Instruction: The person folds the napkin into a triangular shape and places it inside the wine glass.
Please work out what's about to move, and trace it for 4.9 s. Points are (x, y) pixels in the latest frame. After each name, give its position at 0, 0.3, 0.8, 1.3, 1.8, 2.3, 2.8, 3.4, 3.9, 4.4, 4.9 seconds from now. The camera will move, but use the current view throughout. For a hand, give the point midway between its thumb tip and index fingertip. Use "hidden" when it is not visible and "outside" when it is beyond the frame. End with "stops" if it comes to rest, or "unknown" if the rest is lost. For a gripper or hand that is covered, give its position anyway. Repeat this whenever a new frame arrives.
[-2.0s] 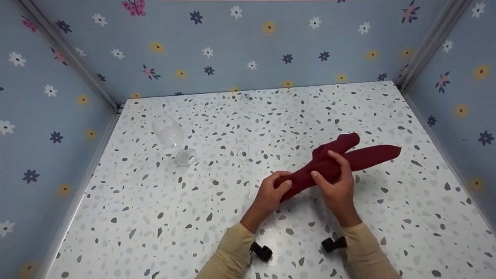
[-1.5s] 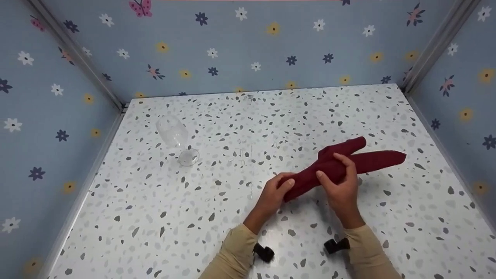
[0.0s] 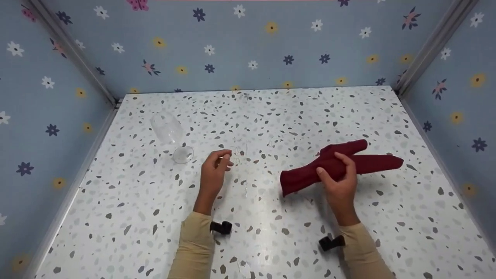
left hand: (225, 150) (209, 147) (195, 147) (183, 147) (172, 146) (164, 142) (160, 133) (163, 127) (166, 128) (168, 129) (171, 131)

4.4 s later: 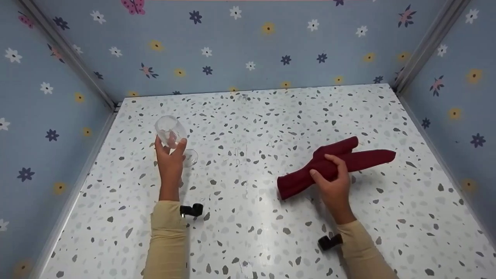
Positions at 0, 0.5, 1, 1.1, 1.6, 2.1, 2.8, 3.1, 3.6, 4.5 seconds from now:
clear wine glass: (174, 137) (177, 138) (188, 138) (191, 138) (201, 138) (214, 139) (225, 140) (227, 141) (233, 143) (242, 147)
left hand: (167, 132) (171, 133) (181, 132) (183, 132) (196, 132) (208, 132) (220, 134) (222, 135) (229, 137) (237, 141)

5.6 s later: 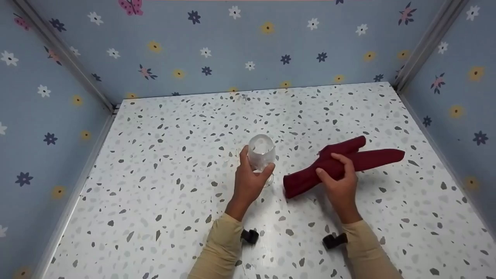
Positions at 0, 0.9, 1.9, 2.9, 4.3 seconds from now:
dark red cloth napkin: (336, 163) (344, 146) (344, 126) (354, 128) (344, 119)
clear wine glass: (261, 157) (265, 158) (270, 160) (274, 161) (276, 163)
left hand: (256, 151) (261, 153) (266, 156) (268, 157) (271, 158)
right hand: (319, 157) (327, 138) (326, 119) (339, 115) (315, 118)

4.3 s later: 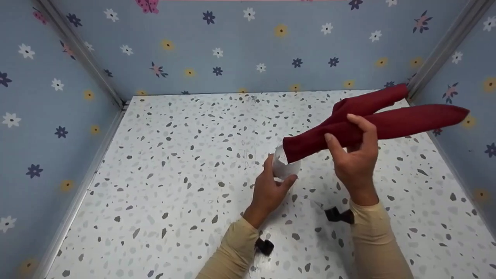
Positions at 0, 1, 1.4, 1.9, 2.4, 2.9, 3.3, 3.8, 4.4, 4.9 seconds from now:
dark red cloth napkin: (360, 126) (332, 105) (325, 104) (314, 108) (311, 115) (311, 119) (312, 122) (314, 126) (318, 131) (317, 129)
right hand: (330, 123) (299, 120) (294, 120) (283, 127) (282, 132) (281, 134) (284, 133) (286, 134) stops

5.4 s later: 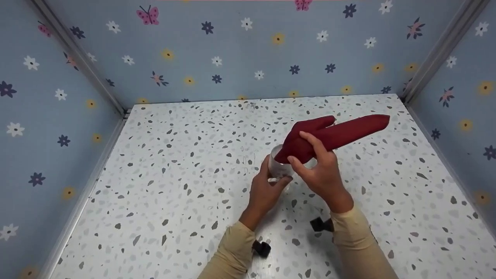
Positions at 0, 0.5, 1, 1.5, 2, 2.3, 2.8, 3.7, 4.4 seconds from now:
dark red cloth napkin: (314, 138) (315, 140) (312, 143) (309, 146) stops
clear wine glass: (280, 167) (281, 166) (279, 168) (279, 167) (278, 167) (279, 166) (280, 167) (290, 169) (290, 169)
left hand: (278, 161) (277, 161) (277, 161) (276, 161) (276, 161) (276, 161) (276, 161) (263, 156) (274, 149)
right hand: (289, 143) (291, 147) (287, 148) stops

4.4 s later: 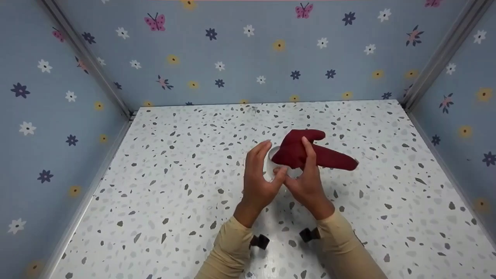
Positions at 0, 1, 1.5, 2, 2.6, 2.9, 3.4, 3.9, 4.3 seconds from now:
dark red cloth napkin: (304, 150) (306, 151) (307, 151) (306, 148) (303, 146) (302, 145) (302, 144) (300, 143) (292, 136)
left hand: (272, 151) (291, 151) (290, 149) (286, 146) (277, 145) (276, 142) (285, 142) (276, 143) (264, 141)

